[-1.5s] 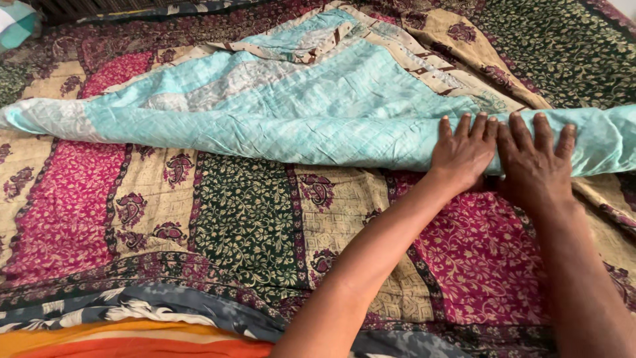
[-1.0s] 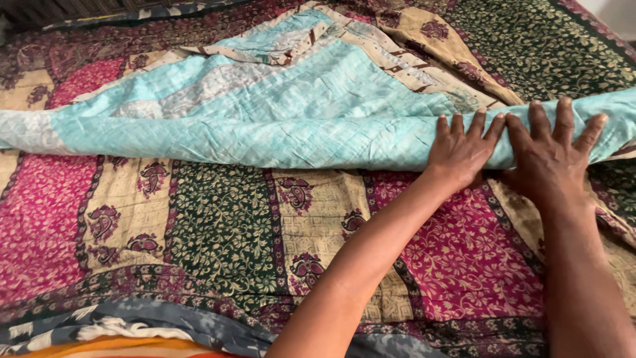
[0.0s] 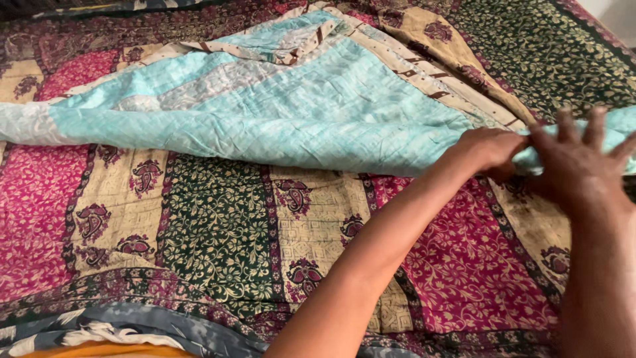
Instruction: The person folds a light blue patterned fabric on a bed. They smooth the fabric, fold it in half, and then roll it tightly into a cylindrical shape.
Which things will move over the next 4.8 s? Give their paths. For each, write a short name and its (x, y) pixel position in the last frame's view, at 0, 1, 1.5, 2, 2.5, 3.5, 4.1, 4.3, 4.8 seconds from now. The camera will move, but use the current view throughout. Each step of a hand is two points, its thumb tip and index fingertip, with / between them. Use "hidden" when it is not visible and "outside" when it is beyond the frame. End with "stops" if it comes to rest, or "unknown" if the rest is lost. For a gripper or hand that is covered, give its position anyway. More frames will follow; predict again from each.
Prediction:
light blue patterned fabric: (330, 115) (327, 119) (328, 122) (328, 124) (325, 121) (303, 133) (293, 134) (290, 132) (278, 133)
left hand: (510, 177)/(524, 153) (405, 178)/(427, 128) (392, 169)/(409, 126) (361, 170)/(375, 128) (338, 172)/(348, 126) (250, 178)/(256, 128) (205, 174)/(216, 128) (207, 168)/(215, 125) (169, 158)/(179, 127)
right hand: (519, 176)/(529, 129) (466, 178)/(470, 142) (399, 188)/(411, 134) (367, 187)/(378, 132) (356, 173)/(354, 131) (265, 184)/(260, 138) (233, 171)/(222, 139) (215, 163)/(206, 137) (220, 157)/(215, 146)

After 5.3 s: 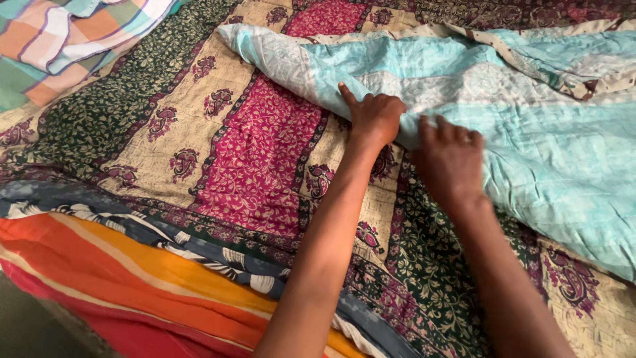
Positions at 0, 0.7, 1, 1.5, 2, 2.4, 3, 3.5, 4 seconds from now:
left hand: (388, 113)/(400, 115) (391, 133)/(415, 97) (412, 139)/(425, 118) (492, 186)/(499, 148) (502, 143)/(490, 144) (527, 153)/(517, 148) (532, 153)/(515, 153) (501, 200)/(529, 160) (518, 167)/(515, 158)
right hand: (413, 151)/(429, 116) (425, 151)/(416, 121) (419, 155)/(436, 125) (486, 183)/(504, 161) (485, 197)/(512, 150) (517, 185)/(542, 161) (520, 202)/(547, 161) (516, 203)/(540, 164) (546, 189)/(562, 145)

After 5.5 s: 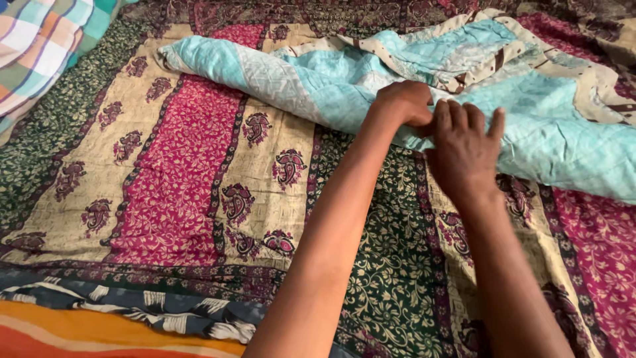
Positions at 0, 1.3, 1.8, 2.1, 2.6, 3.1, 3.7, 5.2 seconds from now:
light blue patterned fabric: (453, 113) (456, 124) (459, 126) (465, 128) (471, 125) (461, 123) (459, 123) (468, 125)
left hand: (420, 122)/(418, 115) (436, 139)/(434, 129) (419, 135)/(421, 131) (444, 143)/(441, 118) (476, 170)/(500, 113) (518, 162)/(549, 112) (577, 170)/outside (582, 197)/(599, 127)
right hand: (437, 144)/(443, 97) (483, 153)/(467, 130) (473, 154)/(479, 111) (473, 152)/(482, 140) (488, 156)/(496, 127) (528, 192)/(548, 122) (591, 202)/(635, 128) (609, 198)/(633, 143)

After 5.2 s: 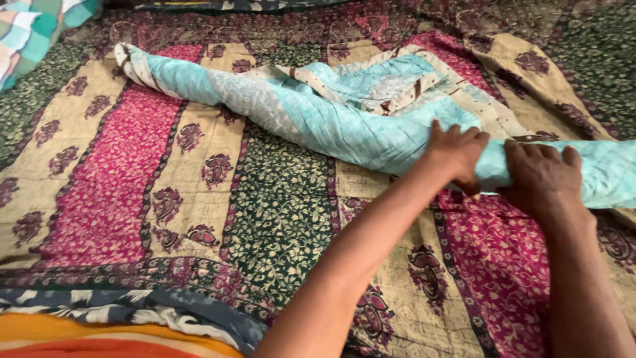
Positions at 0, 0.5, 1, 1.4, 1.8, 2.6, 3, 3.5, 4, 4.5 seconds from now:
light blue patterned fabric: (388, 133) (390, 133) (393, 134) (387, 133) (382, 135) (363, 134) (365, 139) (370, 138) (352, 153) (371, 166)
left hand: (472, 191)/(483, 134) (443, 189)/(451, 133) (396, 155)/(411, 120) (366, 154)/(373, 113) (343, 142)/(350, 105) (294, 136)/(285, 88) (277, 114)/(237, 105) (242, 92)/(244, 95) (197, 124)/(155, 117) (330, 133)/(331, 128)
right hand: (497, 193)/(511, 147) (444, 193)/(461, 139) (404, 176)/(419, 127) (375, 171)/(381, 118) (341, 165)/(348, 111) (299, 150)/(291, 106) (299, 137)/(291, 107) (296, 133)/(277, 117) (268, 150)/(250, 128) (383, 143)/(391, 141)

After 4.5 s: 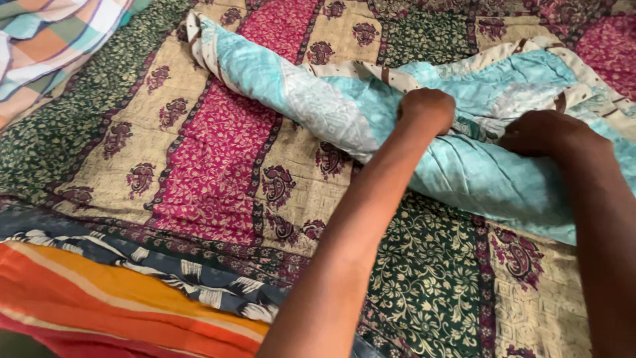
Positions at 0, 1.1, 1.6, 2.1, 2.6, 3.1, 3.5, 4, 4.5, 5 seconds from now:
light blue patterned fabric: (479, 167) (491, 166) (494, 170) (490, 152) (493, 151) (490, 139) (491, 137) (492, 132) stops
left hand: (436, 123)/(436, 116) (459, 115)/(454, 110) (509, 173)/(488, 128) (491, 113)/(464, 137) (501, 153)/(486, 143) (498, 114)/(475, 135) (489, 141)/(486, 119) (478, 154)/(487, 117) (476, 140)/(488, 110) (472, 138)/(499, 107)
right hand: (500, 140)/(508, 136) (442, 170)/(466, 142) (475, 165)/(483, 158) (467, 201)/(495, 144) (488, 166)/(493, 150) (474, 194)/(504, 130) (487, 159)/(499, 130) (500, 149)/(501, 124) (506, 144)/(512, 113) (497, 154)/(506, 126)

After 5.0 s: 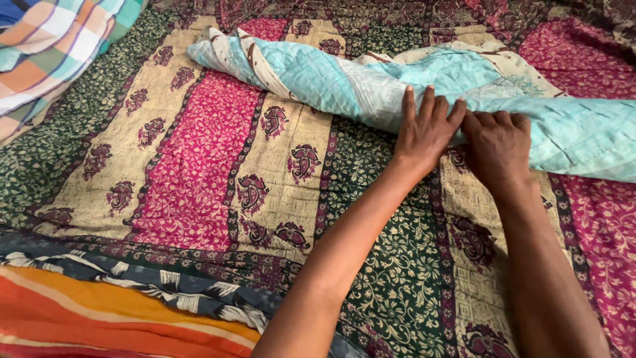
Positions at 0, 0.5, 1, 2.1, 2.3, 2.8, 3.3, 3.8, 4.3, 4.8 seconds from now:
left hand: (439, 128)/(459, 98) (443, 133)/(454, 117) (441, 123)/(454, 104) (433, 124)/(447, 112) (429, 122)/(442, 123) (447, 104)/(448, 98) (432, 123)/(454, 83) (430, 122)/(444, 99) (443, 127)/(448, 119) (436, 115)/(458, 75)
right hand: (462, 141)/(467, 115) (473, 139)/(476, 120) (462, 135)/(465, 97) (472, 136)/(468, 117) (474, 144)/(471, 132) (463, 130)/(468, 93) (442, 153)/(463, 103) (474, 129)/(472, 104) (489, 141)/(482, 133) (438, 156)/(467, 89)

